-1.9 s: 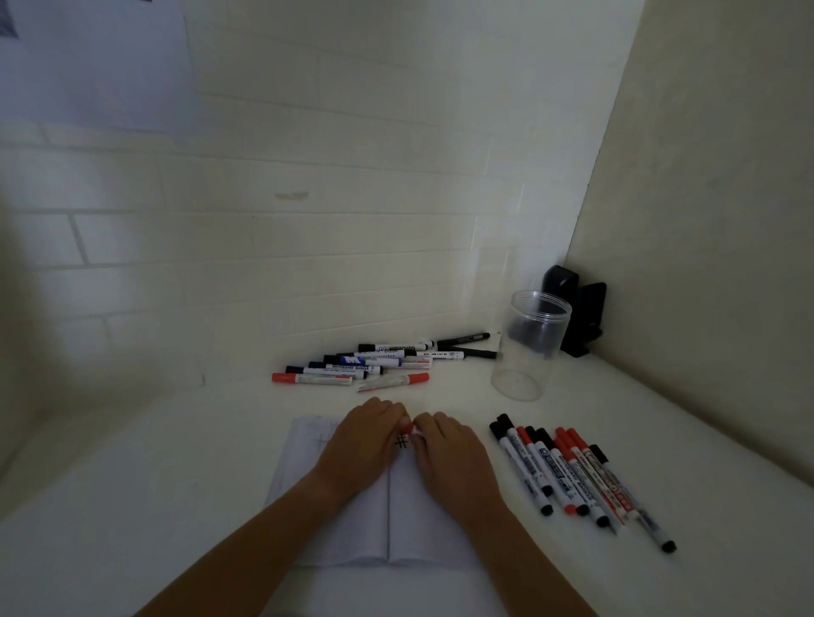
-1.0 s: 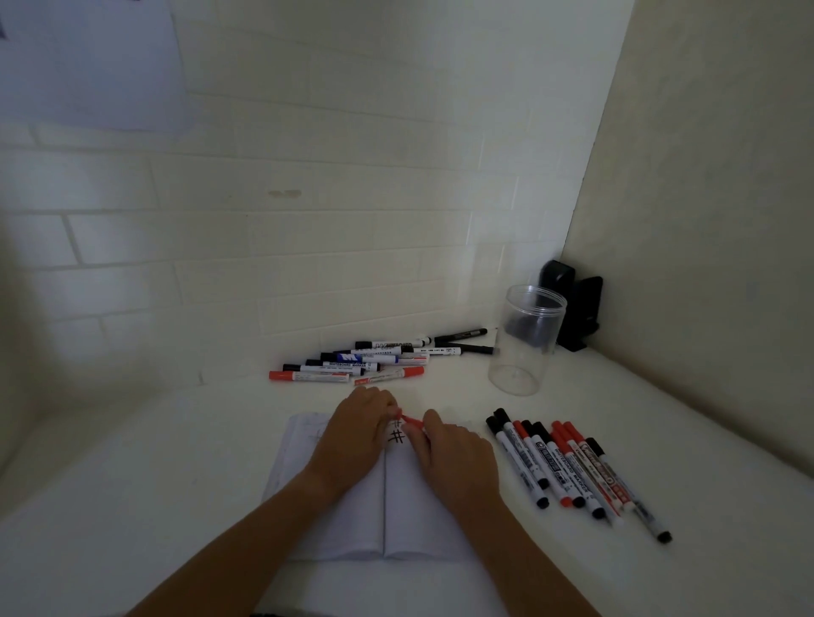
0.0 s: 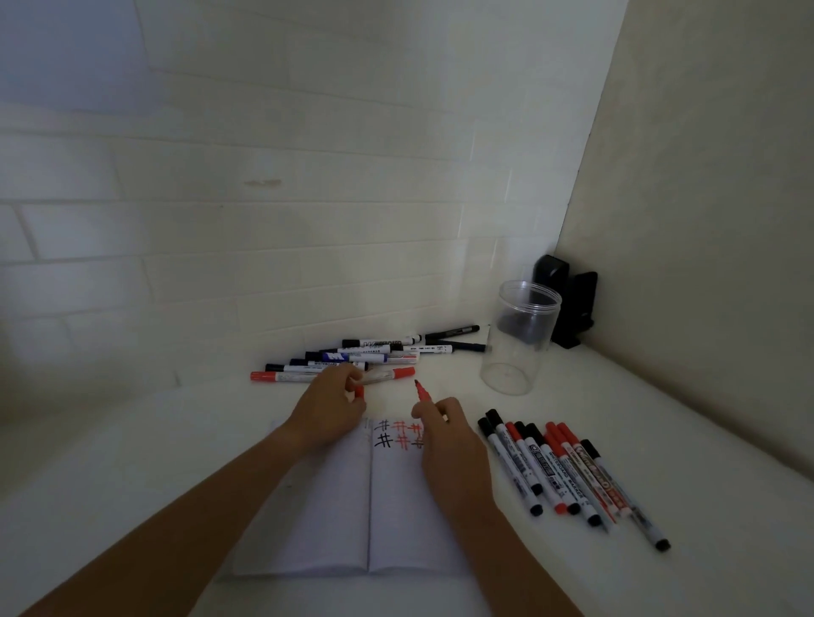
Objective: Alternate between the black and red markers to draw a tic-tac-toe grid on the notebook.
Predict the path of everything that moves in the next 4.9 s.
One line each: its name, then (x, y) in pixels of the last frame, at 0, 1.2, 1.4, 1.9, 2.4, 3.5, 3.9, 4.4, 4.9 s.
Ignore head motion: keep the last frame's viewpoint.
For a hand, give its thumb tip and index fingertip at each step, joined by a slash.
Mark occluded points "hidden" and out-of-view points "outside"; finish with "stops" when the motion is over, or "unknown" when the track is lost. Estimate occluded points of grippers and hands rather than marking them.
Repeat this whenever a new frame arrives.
red whiteboard marker: (427, 399) (484, 432) (484, 432) (487, 432) (482, 433) (476, 432) (483, 432) (478, 432) (438, 428)
left hand: (359, 399)/(360, 376) (382, 427)/(353, 413) (390, 442)/(346, 402) (392, 476)/(347, 405) (393, 477)/(348, 403) (392, 475)/(348, 403) (391, 473)/(347, 404) (364, 397)/(366, 371) (360, 404)/(374, 391)
right hand: (429, 428)/(416, 413) (450, 422)/(457, 438) (454, 421)/(458, 436) (449, 420)/(462, 437) (451, 427)/(463, 445) (450, 425)/(464, 444) (456, 428)/(469, 446) (449, 421)/(463, 439) (423, 414)/(422, 413)

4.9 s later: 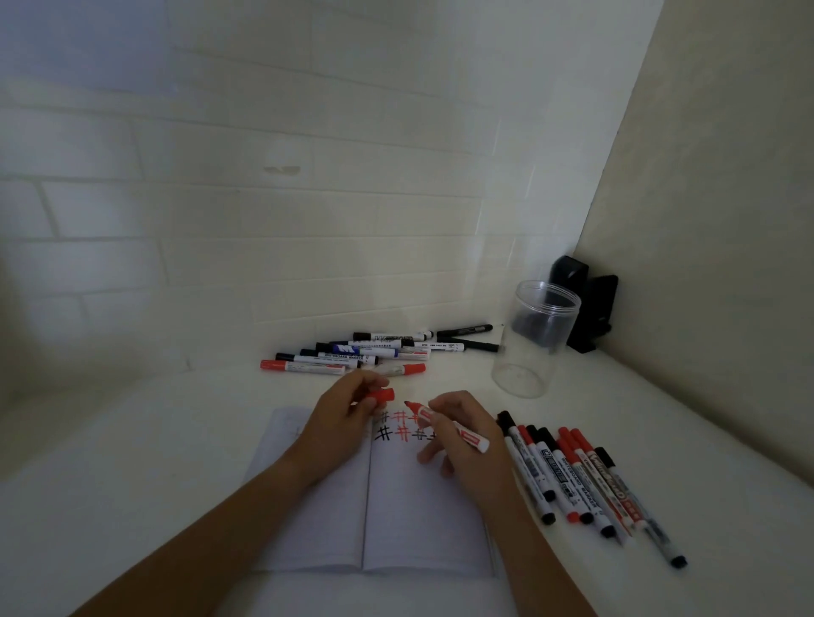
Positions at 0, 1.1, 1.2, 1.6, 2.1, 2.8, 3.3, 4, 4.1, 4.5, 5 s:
red whiteboard marker: (448, 426) (406, 413) (411, 425) (404, 445) (420, 425) (436, 422) (435, 458) (515, 479) (502, 468) stops
red whiteboard marker: (394, 370) (394, 370) (394, 370) (394, 370) (394, 370) (394, 370) (394, 370) (394, 370) (394, 370) (386, 372) (396, 404)
red marker cap: (382, 396) (386, 401) (390, 409) (404, 431) (424, 415) (437, 409) (435, 445) (478, 421) stops
red marker cap: (415, 369) (415, 369) (415, 369) (415, 369) (415, 369) (415, 369) (415, 369) (415, 369) (415, 369) (404, 362) (399, 382)
left hand: (369, 398)/(384, 385) (391, 406)/(399, 398) (395, 414)/(405, 404) (411, 433)/(419, 408) (393, 418)/(401, 408) (376, 419)/(393, 413) (373, 418)/(393, 413) (370, 394)/(387, 390) (358, 388)/(376, 368) (359, 386)/(363, 371) (390, 406)/(389, 398)
right hand: (433, 411)/(433, 410) (446, 410)/(442, 414) (436, 429)/(434, 429) (416, 441)/(419, 445) (430, 417)/(429, 401) (441, 410)/(447, 427) (421, 429)/(444, 451) (474, 448)/(468, 424) (441, 428)/(432, 421) (427, 431)/(418, 431) (427, 438)/(408, 387)

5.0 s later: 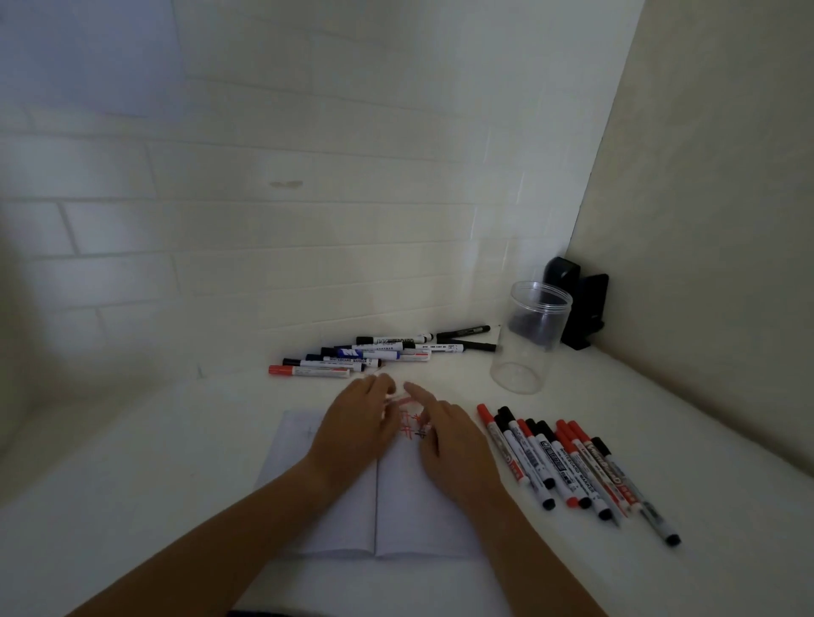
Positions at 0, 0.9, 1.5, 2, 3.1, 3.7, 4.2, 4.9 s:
red whiteboard marker: (401, 401) (412, 427) (397, 435) (424, 418) (449, 396) (460, 427) (424, 428) (419, 437)
red marker cap: (402, 382) (393, 426) (392, 432) (379, 417) (355, 448) (351, 441) (350, 443) hidden
left hand: (395, 404)/(394, 397) (397, 431)/(392, 427) (389, 423)/(396, 429) (382, 417)/(385, 415) (392, 465)/(390, 410) (391, 464)/(388, 408) (391, 467)/(391, 410) (387, 455)/(390, 411)
right hand: (431, 433)/(411, 386) (420, 439)/(410, 420) (398, 436)/(396, 425) (420, 419)/(425, 407) (459, 409)/(444, 381) (444, 412)/(445, 407) (408, 428)/(413, 432) (402, 437)/(410, 442)

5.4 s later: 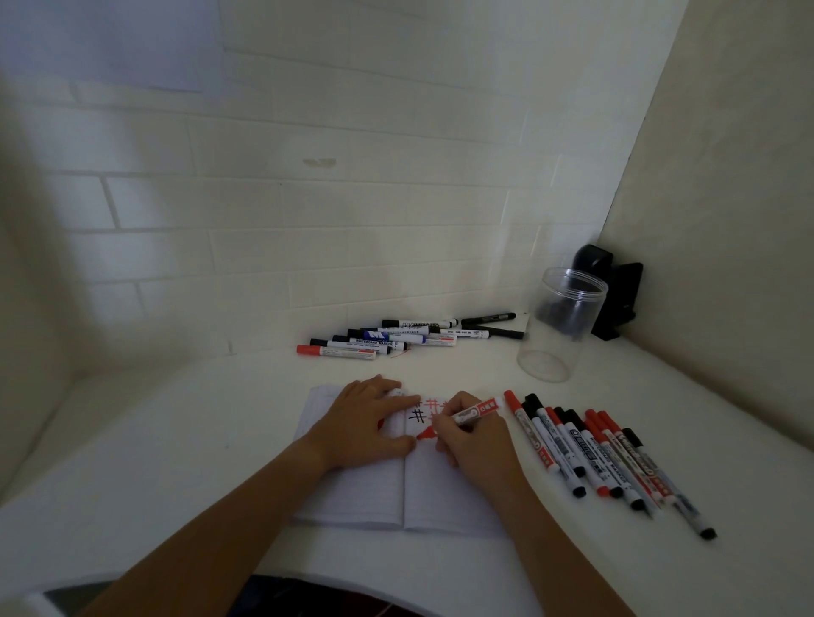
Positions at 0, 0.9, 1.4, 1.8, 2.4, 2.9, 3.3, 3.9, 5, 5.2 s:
red whiteboard marker: (462, 417) (459, 414) (436, 418) (429, 414) (448, 436) (444, 410) (456, 424) (598, 561) hidden hidden
red marker cap: hidden (400, 411) (401, 413) (405, 401) (436, 432) (435, 405) (442, 410) (580, 540) hidden hidden
left hand: (412, 440)/(417, 394) (395, 413)/(407, 395) (409, 418)/(417, 406) (397, 403)/(409, 391) (388, 421)/(416, 404) (387, 421)/(415, 408) (399, 419)/(419, 406) (505, 574)/(529, 555) outside outside
right hand: (440, 416)/(445, 425) (433, 409)/(439, 408) (448, 403)/(422, 405) (441, 422)/(427, 406) (414, 422)/(453, 456) (444, 419)/(448, 414) (459, 431)/(459, 396) (607, 611)/(611, 576) outside outside

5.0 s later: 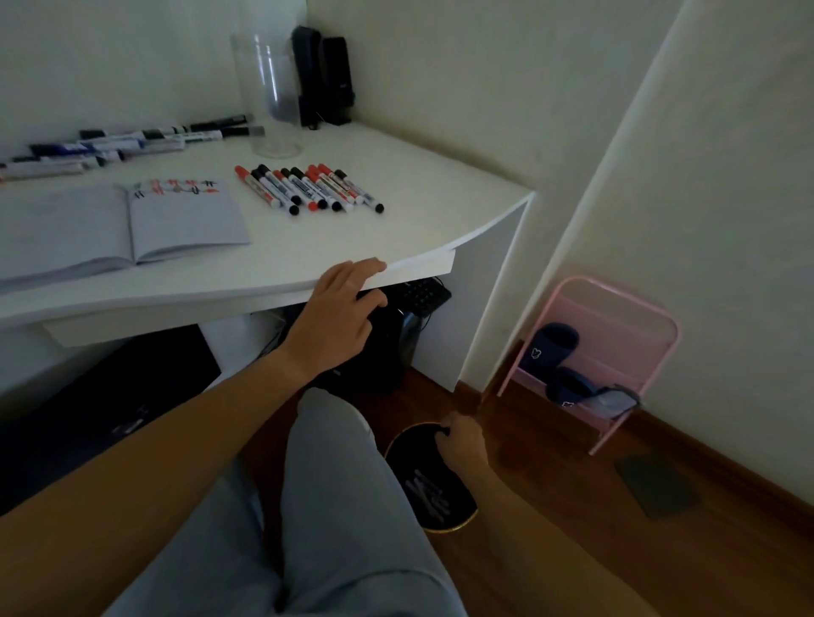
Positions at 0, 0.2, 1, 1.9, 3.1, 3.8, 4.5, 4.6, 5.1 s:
red whiteboard marker: (36, 169) (36, 169) (36, 169) (58, 183) (142, 193) (171, 168) (169, 167) (166, 160) (173, 166)
red marker cap: outside outside outside hidden (143, 201) hidden hidden hidden hidden
left hand: (362, 316)/(377, 306) (357, 307)/(372, 292) (111, 205)/(129, 190) (13, 201)/(32, 182) (106, 187)/(130, 193) (101, 197)/(102, 201) (153, 207)/(124, 177) (141, 204)/(118, 177) (153, 216)/(126, 182)
right hand: (445, 432)/(444, 431) (445, 351)/(442, 352) (202, 206)/(195, 206) (166, 194)/(160, 196) (131, 186)/(142, 189) (178, 187)/(160, 178) (151, 163)/(149, 145) (138, 152)/(143, 154) (153, 166)/(149, 167)

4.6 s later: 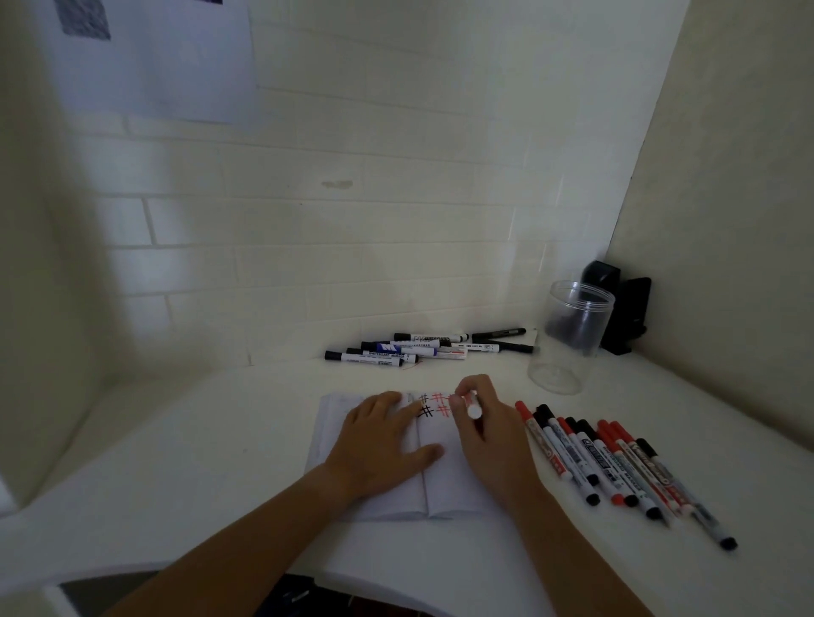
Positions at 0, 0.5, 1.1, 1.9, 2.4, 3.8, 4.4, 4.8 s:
red whiteboard marker: (472, 405) (469, 403) (471, 411) (470, 416) (476, 415) (454, 416) (428, 426) (464, 434)
red marker cap: hidden hidden hidden hidden hidden (412, 424) (417, 425) (454, 430)
left hand: (437, 446)/(417, 397) (438, 454)/(422, 402) (438, 454)/(421, 403) (438, 454)/(421, 403) (438, 454)/(421, 402) (415, 425)/(425, 400) (399, 420)/(420, 398) (408, 425)/(418, 416)
right hand: (456, 399)/(459, 401) (456, 404)/(455, 406) (464, 410)/(458, 419) (462, 413)/(458, 425) (466, 411)/(466, 428) (439, 418)/(436, 402) (425, 429)/(428, 428) (432, 414)/(466, 446)

